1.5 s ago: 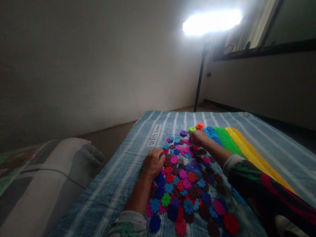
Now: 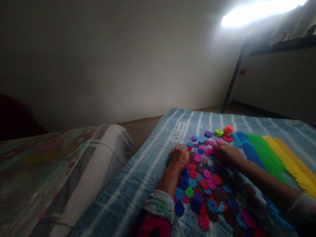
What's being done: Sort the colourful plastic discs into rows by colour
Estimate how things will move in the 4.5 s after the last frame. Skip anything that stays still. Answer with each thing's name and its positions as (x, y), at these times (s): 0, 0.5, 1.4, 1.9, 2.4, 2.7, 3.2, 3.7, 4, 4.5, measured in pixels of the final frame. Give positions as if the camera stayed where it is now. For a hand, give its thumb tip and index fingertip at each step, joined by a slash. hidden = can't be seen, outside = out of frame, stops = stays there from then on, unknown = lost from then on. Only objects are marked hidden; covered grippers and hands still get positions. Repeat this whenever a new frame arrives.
right hand: (217, 151)/(216, 154) (219, 154)/(217, 157) (213, 148)/(207, 144) (208, 149)/(205, 146) (208, 149)/(204, 147) (208, 148)/(204, 146) (207, 148)/(205, 144) (208, 148)/(205, 145) (209, 148)/(207, 148) (213, 146)/(210, 146)

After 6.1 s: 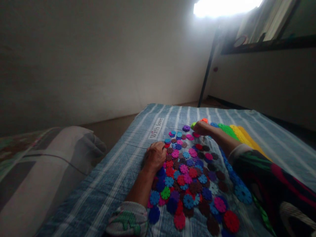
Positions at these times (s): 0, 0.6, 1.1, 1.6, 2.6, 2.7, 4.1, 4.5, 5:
magenta plastic flower disc: hidden hidden (196, 133) (196, 133) (198, 131) (199, 131) hidden (203, 133) (203, 133)
right hand: (193, 136)/(192, 131) (195, 135)/(195, 134) (194, 127)/(192, 126) (195, 133)/(192, 130) (200, 133)/(198, 134) (202, 134)/(200, 135) unknown

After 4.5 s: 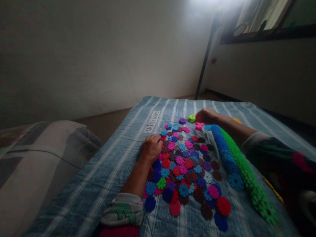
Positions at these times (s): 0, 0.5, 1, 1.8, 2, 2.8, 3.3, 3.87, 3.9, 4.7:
right hand: (199, 121)/(197, 121) (191, 128)/(189, 127) (185, 131)/(187, 131) (184, 132)/(184, 130) (185, 127)/(188, 128) (189, 123)/(192, 126) (198, 128)/(202, 130) (190, 125)/(191, 125) (189, 126)/(190, 125) (184, 118)/(186, 121)

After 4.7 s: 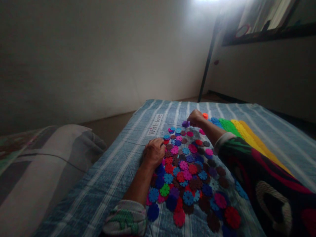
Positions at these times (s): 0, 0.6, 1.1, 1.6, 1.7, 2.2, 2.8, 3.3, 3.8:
pink plastic flower disc: (190, 134) (190, 134) (203, 131) (204, 133) stops
right hand: (188, 121)/(189, 124) (190, 137)/(191, 136) (202, 132)/(202, 132) (205, 134)/(205, 133) (206, 134)/(205, 133) (213, 137)/(212, 137) (210, 148)/(207, 147) (208, 151)/(207, 150) (199, 142)/(200, 140)

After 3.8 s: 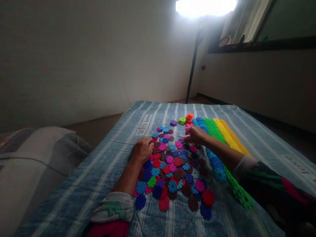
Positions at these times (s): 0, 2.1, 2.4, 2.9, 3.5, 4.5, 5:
red plastic flower disc: (208, 197) (208, 197) (208, 197) (208, 197) (207, 196) (196, 146) (190, 148)
crimson plastic flower disc: (185, 139) (188, 123) stops
right hand: (185, 140)/(186, 138) (188, 125)/(192, 128) (188, 121)/(194, 126) (198, 147)/(199, 147) (213, 207)/(213, 197) (199, 152)/(198, 152) (193, 153)/(192, 154)

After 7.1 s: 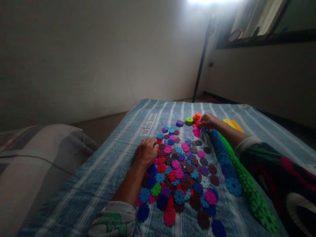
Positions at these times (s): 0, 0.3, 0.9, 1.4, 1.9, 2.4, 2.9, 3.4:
pink plastic flower disc: (185, 147) (185, 147) (185, 147) (185, 147) (185, 145) (185, 146) (201, 124) (198, 131)
right hand: (199, 126)/(202, 128) (197, 125)/(202, 128) (194, 143)/(193, 145) (190, 150)/(187, 148) (189, 151)/(183, 147) (188, 151)/(185, 148) (200, 127)/(201, 126) (198, 134)/(197, 133)

